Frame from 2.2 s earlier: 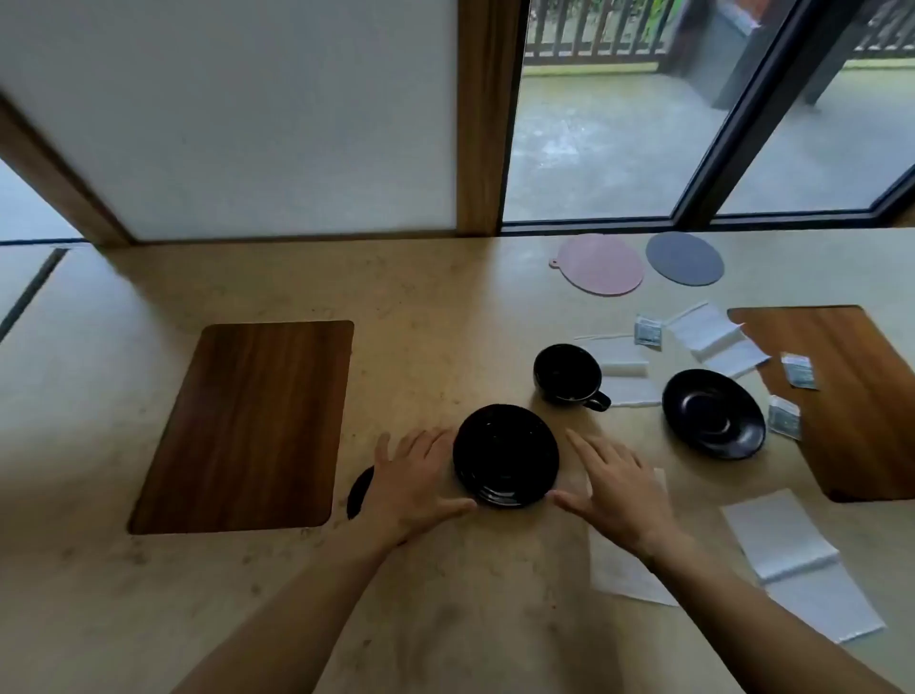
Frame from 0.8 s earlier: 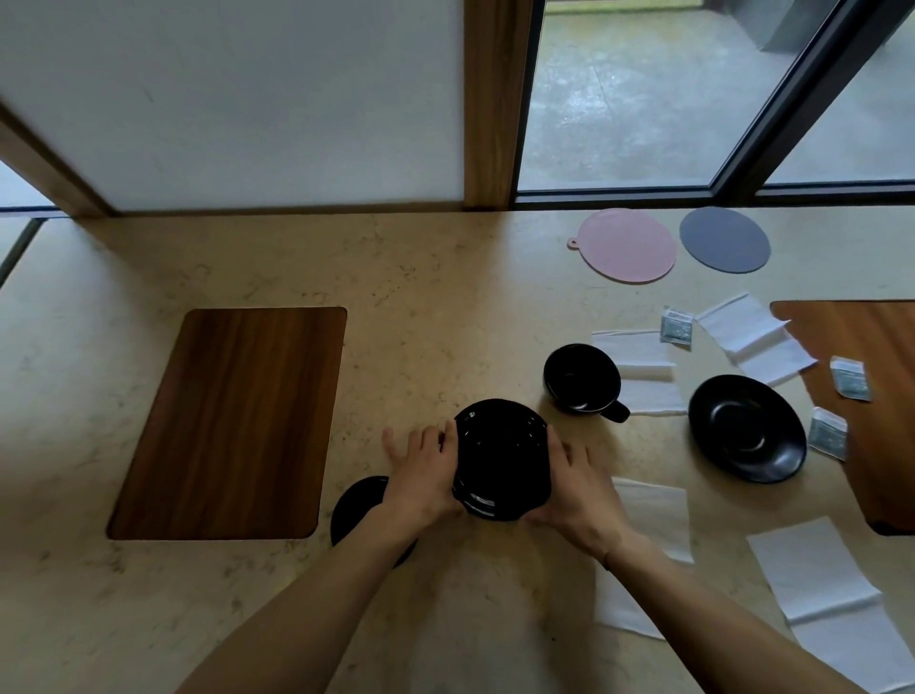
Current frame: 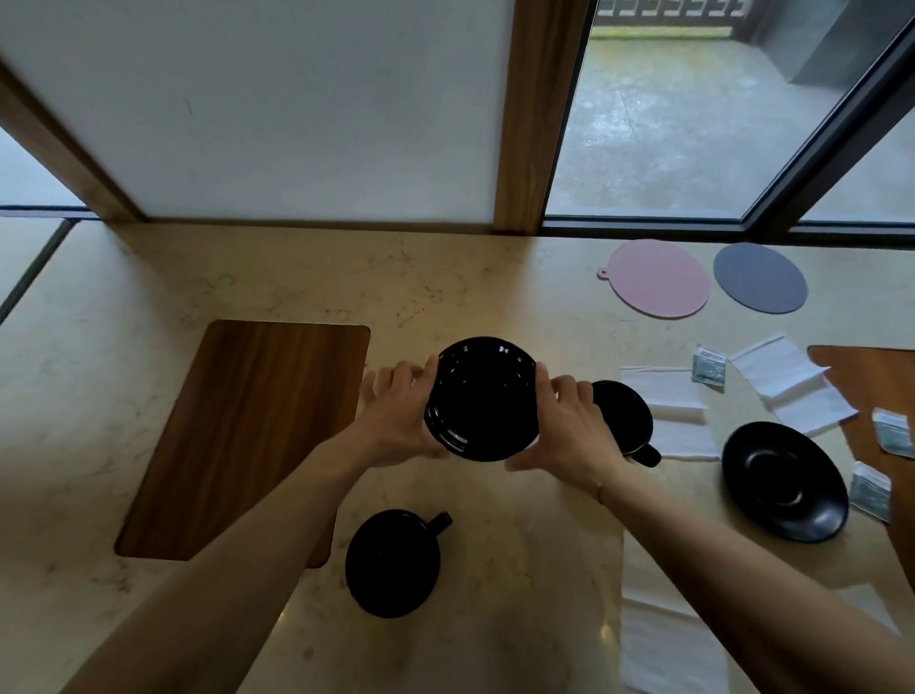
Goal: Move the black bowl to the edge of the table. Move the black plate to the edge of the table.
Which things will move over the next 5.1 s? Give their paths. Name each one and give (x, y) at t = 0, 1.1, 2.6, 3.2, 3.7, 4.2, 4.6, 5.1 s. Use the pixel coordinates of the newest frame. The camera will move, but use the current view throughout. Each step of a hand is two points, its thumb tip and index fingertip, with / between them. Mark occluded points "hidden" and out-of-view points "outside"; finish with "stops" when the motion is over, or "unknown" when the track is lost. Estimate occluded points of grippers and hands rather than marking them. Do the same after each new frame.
glossy black shallow bowl: (483, 398) (466, 267) (447, 254) stops
left hand: (452, 449)/(438, 349) (440, 302)/(438, 243) (430, 304)/(396, 246) (458, 397)/(416, 315) (588, 465)/(547, 352) (790, 508)/(742, 399) (798, 534)/(748, 433) (762, 530)/(728, 436)
right hand: (504, 464)/(538, 360) (480, 305)/(498, 243) (469, 300)/(495, 245) (523, 403)/(558, 332) (677, 466)/(714, 384) outside (912, 536)/outside (858, 539)/(878, 474)

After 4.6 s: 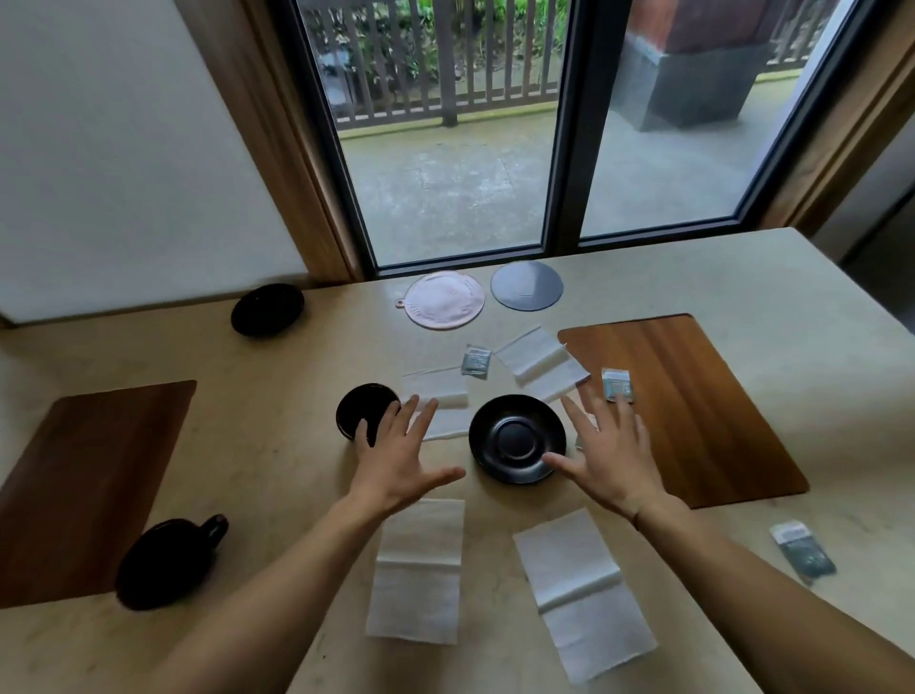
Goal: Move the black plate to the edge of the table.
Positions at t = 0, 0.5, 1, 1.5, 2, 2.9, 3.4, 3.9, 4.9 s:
black saucer plate: (516, 439) (516, 439) (518, 438) (519, 433) (499, 411) (310, 389) (287, 362) (328, 329) (345, 301)
left hand: (462, 466)/(432, 398) (477, 477)/(453, 409) (493, 464)/(470, 414) (493, 458)/(477, 414) (468, 441)/(454, 398) (270, 430)/(267, 385) (256, 400)/(252, 364) (310, 357)/(303, 331) (323, 319)/(319, 283)
right hand: (544, 450)/(567, 393) (552, 470)/(570, 416) (547, 474)/(561, 424) (534, 473)/(552, 425) (518, 461)/(531, 400) (329, 434)/(350, 370) (312, 399)/(326, 339) (343, 361)/(352, 324) (352, 328)/(369, 296)

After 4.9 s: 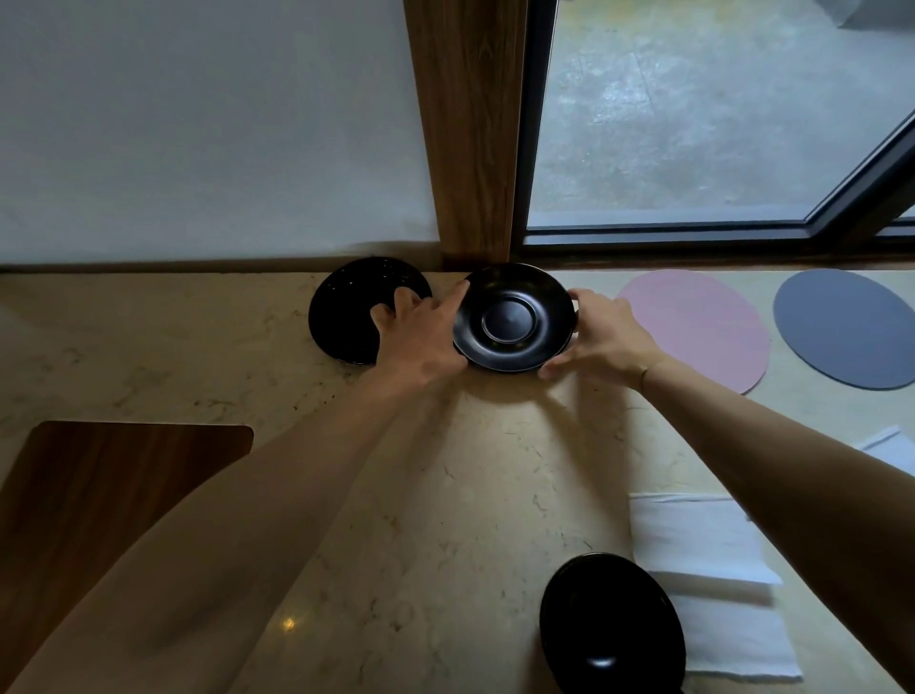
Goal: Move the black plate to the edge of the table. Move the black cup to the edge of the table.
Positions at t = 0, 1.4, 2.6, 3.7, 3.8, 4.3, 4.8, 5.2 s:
black cup: outside outside outside outside outside outside outside (268, 642)
left hand: (466, 343)/(464, 272) (467, 349)/(446, 273) outside outside outside outside outside outside/(206, 590)
right hand: (530, 379)/(550, 308) (526, 369)/(551, 289) outside outside outside outside outside (355, 643)/(359, 620)

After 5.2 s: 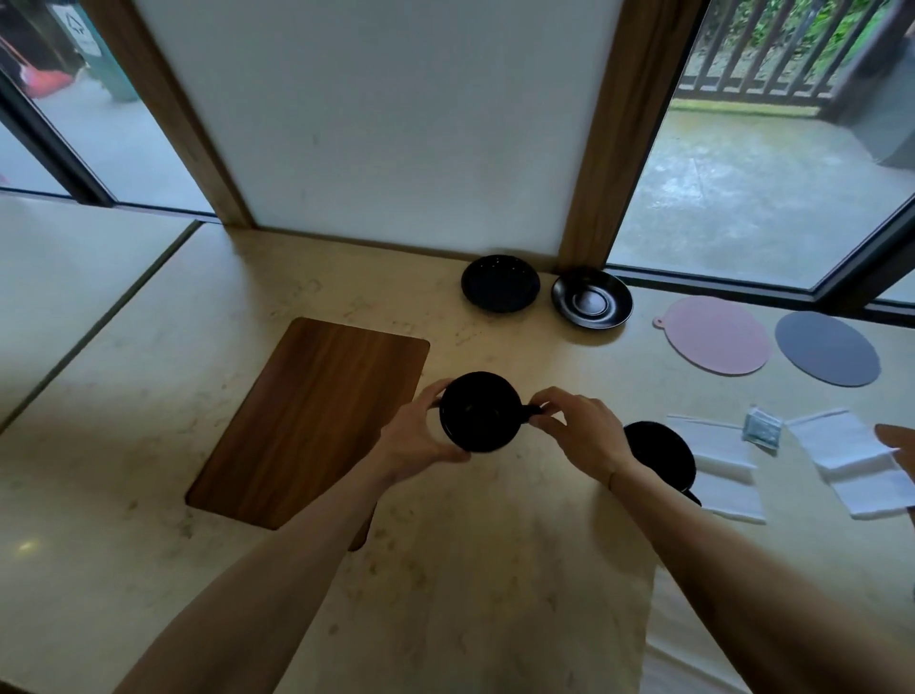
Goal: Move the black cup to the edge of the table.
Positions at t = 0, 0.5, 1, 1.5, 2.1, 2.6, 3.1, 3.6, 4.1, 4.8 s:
black cup: (480, 411) (488, 348) (492, 301) (497, 267) (501, 270) stops
left hand: (474, 454)/(454, 380) (474, 387)/(467, 322) (484, 331)/(471, 283) (486, 295)/(474, 257) (491, 293)/(480, 258) (493, 298)/(478, 259) (497, 300)/(476, 265) (499, 299)/(481, 266) (499, 301)/(481, 264) (506, 319)/(481, 276)
right hand: (532, 409)/(531, 405) (535, 354)/(534, 352) (536, 303)/(535, 299) (533, 273)/(532, 271) (536, 272)/(535, 267) (534, 272)/(535, 268) (536, 274)/(537, 268) (537, 277)/(540, 267) (541, 277)/(542, 267) (601, 319)/(609, 297)

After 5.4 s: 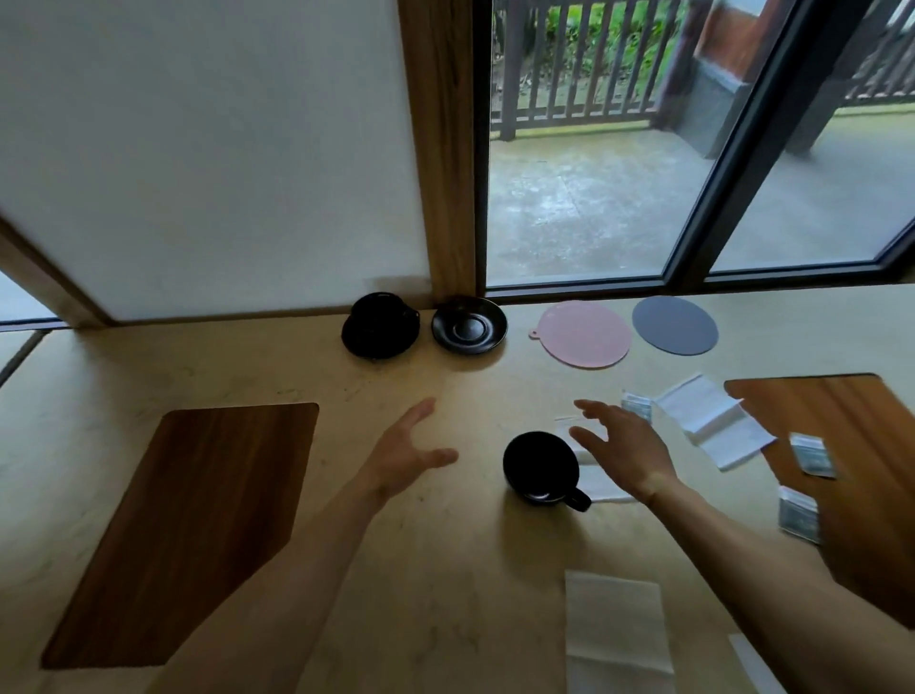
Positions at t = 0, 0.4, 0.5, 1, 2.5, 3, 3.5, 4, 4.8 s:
black cup: (540, 468) (540, 468) (540, 468) (536, 468) (497, 428) (471, 372) (469, 318) (467, 308) (471, 311)
left hand: (460, 455)/(437, 402) (504, 501)/(492, 437) (508, 503)/(496, 438) (512, 502)/(513, 433) (504, 460)/(476, 402) (475, 398)/(456, 351) (469, 342)/(448, 300) stops
right hand: (574, 426)/(577, 400) (603, 475)/(601, 448) (599, 486)/(597, 457) (576, 503)/(577, 471) (542, 430)/(528, 412) (511, 369)/(503, 361) (503, 319)/(498, 314) (498, 308)/(492, 302) (502, 310)/(496, 304)

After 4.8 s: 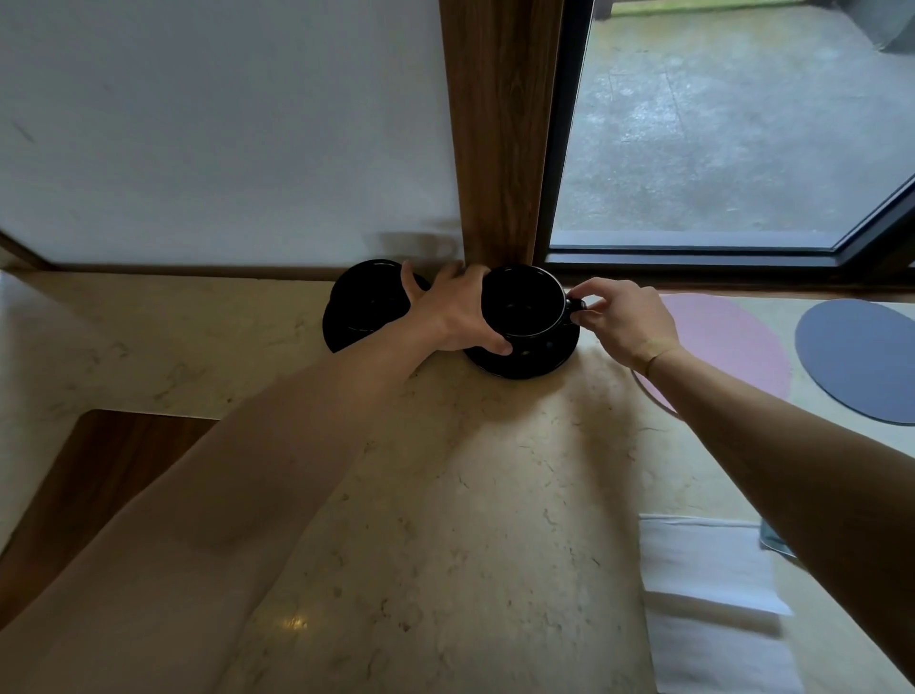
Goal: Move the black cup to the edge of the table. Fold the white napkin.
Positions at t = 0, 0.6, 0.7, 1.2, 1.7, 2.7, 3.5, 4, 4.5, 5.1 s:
left hand: (512, 347)/(488, 270) (507, 349)/(484, 264) (507, 350)/(478, 261) (525, 444)/(471, 330) outside/(498, 646) outside outside outside outside outside
right hand: (573, 308)/(565, 295) (576, 315)/(578, 280) (578, 322)/(584, 283) (621, 431)/(649, 346) outside outside outside outside outside outside

